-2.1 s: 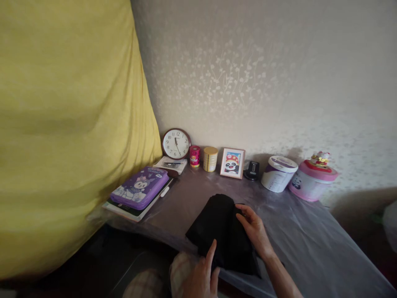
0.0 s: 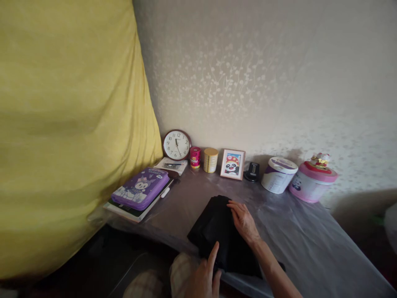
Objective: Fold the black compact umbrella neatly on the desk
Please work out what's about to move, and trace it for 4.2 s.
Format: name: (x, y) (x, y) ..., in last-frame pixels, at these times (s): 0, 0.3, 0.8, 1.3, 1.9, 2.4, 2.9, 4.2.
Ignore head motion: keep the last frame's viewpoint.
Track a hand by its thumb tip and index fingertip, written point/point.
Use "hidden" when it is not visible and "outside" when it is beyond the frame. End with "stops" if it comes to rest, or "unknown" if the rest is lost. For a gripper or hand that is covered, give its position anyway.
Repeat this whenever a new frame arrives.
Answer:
left hand: (217, 271)/(216, 244) (217, 271)/(216, 243) (218, 270)/(217, 243) (217, 273)/(216, 244) (216, 279)/(216, 244) (217, 280)/(217, 244) (216, 280)/(217, 244) (218, 270)/(212, 242)
right hand: (232, 211)/(225, 207) (234, 214)/(224, 208) (239, 214)/(231, 208) (237, 218)/(230, 215) (250, 231)/(244, 225) (250, 235)/(247, 228) (251, 229)/(250, 224) (240, 207)/(238, 203)

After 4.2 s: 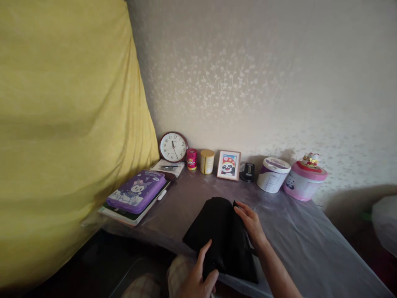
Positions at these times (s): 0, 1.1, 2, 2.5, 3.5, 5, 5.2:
left hand: (215, 270)/(209, 242) (213, 279)/(213, 243) (212, 275)/(206, 241) stops
right hand: (235, 207)/(234, 203) (212, 207)/(214, 200) (218, 206)/(213, 203) (226, 205)/(222, 201) (245, 225)/(243, 222) (241, 219)/(239, 220) (241, 218)/(238, 220)

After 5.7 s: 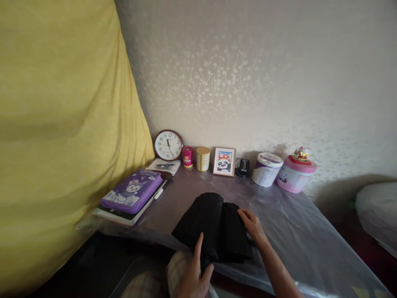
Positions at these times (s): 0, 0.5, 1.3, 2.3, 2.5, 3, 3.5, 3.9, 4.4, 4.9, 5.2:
left hand: (208, 264)/(200, 235) (211, 255)/(199, 232) (206, 263)/(202, 233) (208, 269)/(202, 236) (211, 271)/(203, 237) (208, 270)/(199, 242) (212, 273)/(204, 236) (209, 272)/(203, 237) (208, 271)/(199, 236) stops
right hand: (238, 210)/(236, 213) (241, 216)/(241, 211) (246, 225)/(245, 223) (231, 203)/(229, 200) (222, 203)/(221, 201) (211, 206)/(211, 200) (209, 210)/(205, 207) (213, 213)/(208, 213) (213, 211)/(208, 209) (245, 213)/(241, 210) (250, 224)/(246, 220)

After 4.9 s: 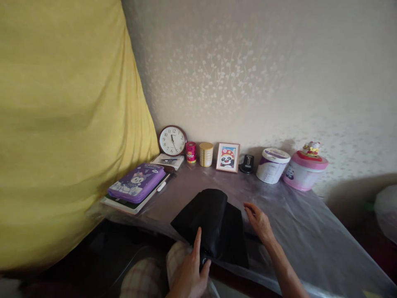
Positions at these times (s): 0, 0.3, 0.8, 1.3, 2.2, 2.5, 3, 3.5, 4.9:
right hand: (247, 208)/(243, 205) (251, 219)/(247, 215) (244, 216)/(241, 212) (237, 215)/(233, 219) (233, 215)/(233, 211) (235, 213)/(234, 209) (227, 200)/(226, 195) (213, 201)/(215, 195) (220, 199)/(215, 195)

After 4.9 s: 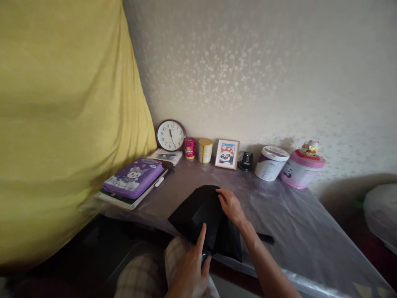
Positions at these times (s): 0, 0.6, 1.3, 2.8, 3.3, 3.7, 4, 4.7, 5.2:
left hand: (206, 256)/(202, 226) (206, 256)/(203, 225) (206, 256)/(204, 225) (207, 256)/(205, 225) (208, 248)/(196, 224) (204, 242)/(191, 221) (203, 242)/(191, 222) (206, 245)/(194, 222) (211, 251)/(197, 228)
right hand: (220, 196)/(215, 192) (227, 198)/(223, 194) (238, 218)/(236, 215) (238, 221)/(235, 217) (240, 218)/(236, 214) (244, 216)/(240, 212) (244, 216)/(241, 213) (238, 213)/(235, 213) (239, 201)/(234, 198)

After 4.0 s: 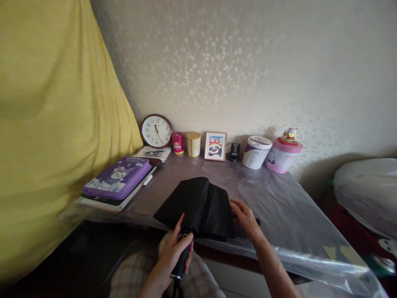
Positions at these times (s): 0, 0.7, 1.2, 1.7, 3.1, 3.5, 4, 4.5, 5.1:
left hand: (194, 231)/(182, 214) (197, 234)/(185, 214) (202, 238)/(189, 220) (200, 245)/(189, 220) (199, 248)/(193, 220) stops
right hand: (232, 203)/(230, 200) (227, 201)/(224, 201) (226, 190)/(222, 187) (205, 186)/(206, 182) (201, 195)/(196, 192) (205, 194)/(200, 191) (231, 189)/(229, 187) (235, 201)/(233, 200) (223, 228)/(220, 233)

